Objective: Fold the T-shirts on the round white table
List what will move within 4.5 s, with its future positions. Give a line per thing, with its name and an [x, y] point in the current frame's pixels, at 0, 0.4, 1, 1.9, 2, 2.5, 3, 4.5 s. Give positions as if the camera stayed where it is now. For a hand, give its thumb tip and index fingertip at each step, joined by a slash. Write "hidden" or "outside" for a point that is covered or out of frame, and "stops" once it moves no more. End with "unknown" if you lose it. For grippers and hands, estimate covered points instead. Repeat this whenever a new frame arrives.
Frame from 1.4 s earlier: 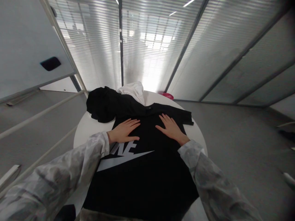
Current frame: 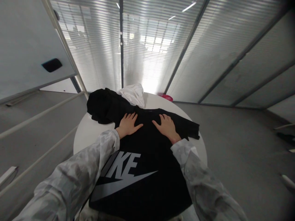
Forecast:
left hand: [143, 124]/[138, 114] [141, 123]/[135, 112] [141, 126]/[138, 115] [122, 108]/[123, 106] [126, 111]/[126, 106] [133, 119]/[133, 115] [130, 124]/[126, 121] [132, 129]/[132, 126]
right hand: [154, 120]/[160, 114] [153, 122]/[160, 114] [153, 120]/[160, 114] [154, 121]/[160, 114] [154, 120]/[160, 114] [148, 124]/[147, 121] [143, 130]/[143, 128] [152, 120]/[153, 115]

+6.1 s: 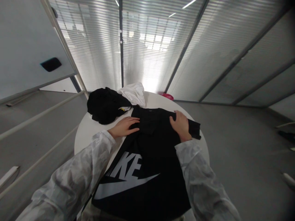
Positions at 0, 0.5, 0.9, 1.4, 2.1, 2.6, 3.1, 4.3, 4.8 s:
black Nike T-shirt: [147, 158] [147, 157] [149, 157] [149, 157] [149, 157] [150, 158] [153, 153] stops
left hand: [139, 130]/[141, 124] [140, 130]/[141, 123] [139, 130]/[141, 123] [139, 130]/[141, 123] [141, 122]/[140, 123] [136, 123]/[135, 124] [142, 130]/[143, 128] [143, 135]/[147, 127] [143, 135]/[147, 127]
right hand: [171, 117]/[174, 111] [179, 119]/[181, 121] [159, 112]/[157, 111] [160, 123]/[163, 123] [151, 129]/[148, 123] [154, 130]/[155, 119] [165, 122]/[164, 119] [161, 129]/[157, 121] [150, 119]/[151, 112]

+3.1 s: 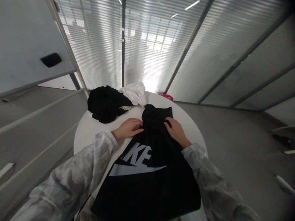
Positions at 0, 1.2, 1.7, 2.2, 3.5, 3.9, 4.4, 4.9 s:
black Nike T-shirt: [153, 153] [154, 155] [154, 154] [154, 151] [152, 139] [151, 141] [151, 142] [153, 144]
left hand: [144, 130]/[144, 128] [144, 135]/[148, 127] [144, 135]/[148, 127] [145, 134]/[147, 128] [130, 119]/[128, 119] [129, 127]/[124, 127] [131, 130]/[127, 128] [128, 146]/[131, 141]
right hand: [165, 123]/[164, 119] [162, 130]/[158, 122] [151, 120]/[152, 112] [157, 125]/[156, 117] [146, 136]/[141, 126] [145, 133]/[143, 120] [141, 136]/[138, 125] [148, 119]/[144, 118]

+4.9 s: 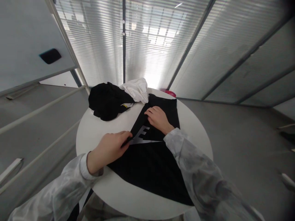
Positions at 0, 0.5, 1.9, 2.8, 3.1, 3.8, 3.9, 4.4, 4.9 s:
left hand: [128, 142]/[131, 138] [144, 181]/[153, 170] [148, 125]/[150, 118] [161, 127]/[163, 122] [149, 121]/[150, 116] [166, 142]/[172, 136] [169, 143]/[175, 137] [162, 155]/[163, 150] [165, 178]/[169, 169]
right hand: [148, 116]/[144, 115] [156, 121]/[150, 120] [165, 113]/[163, 112] [167, 103]/[164, 105] [156, 116]/[152, 111] [164, 125]/[165, 120] [164, 125]/[164, 120] [164, 125]/[164, 119] [165, 122]/[164, 116]

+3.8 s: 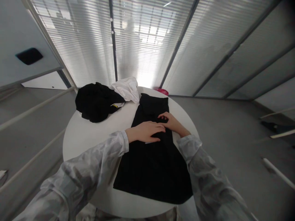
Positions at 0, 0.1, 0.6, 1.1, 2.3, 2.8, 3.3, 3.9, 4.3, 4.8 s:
black Nike T-shirt: [151, 141] [150, 140] [149, 138] [150, 136] [150, 135] [150, 136] [149, 136] [146, 150] [147, 155] [148, 162]
left hand: [160, 140]/[165, 134] [163, 141]/[169, 135] [157, 153]/[157, 148] [160, 178]/[163, 168] [163, 193]/[167, 202] [173, 190]/[176, 192] [168, 165]/[173, 161] [143, 122]/[143, 119] [146, 127]/[141, 125] [148, 113]/[145, 105]
right hand: [158, 123]/[158, 119] [158, 123]/[158, 118] [157, 124]/[157, 117] [158, 120]/[157, 114] [158, 120]/[157, 114] [158, 120]/[157, 114] [157, 120]/[157, 110] [160, 128]/[159, 119] [161, 117]/[162, 116] [159, 118]/[162, 114]

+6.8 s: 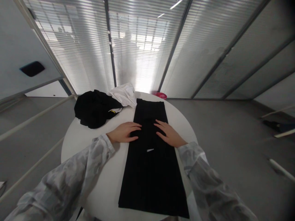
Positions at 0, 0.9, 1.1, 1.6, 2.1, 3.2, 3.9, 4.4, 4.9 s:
black Nike T-shirt: [151, 147] [151, 147] [151, 147] [150, 148] [149, 149] [153, 141] [151, 132] [151, 132] [147, 133]
left hand: [137, 138]/[143, 131] [132, 129]/[135, 130] [131, 128]/[133, 129] [132, 131]/[133, 131] [131, 134]/[137, 131] [132, 129]/[135, 123] [133, 122]/[134, 123] [131, 128]/[141, 127] [134, 123]/[134, 126]
right hand: [158, 133]/[153, 125] [169, 133]/[165, 132] [169, 132]/[166, 131] [166, 135]/[163, 134] [167, 142]/[161, 136] [168, 131]/[167, 123] [167, 127]/[164, 122] [167, 133]/[159, 130] [165, 125]/[161, 127]

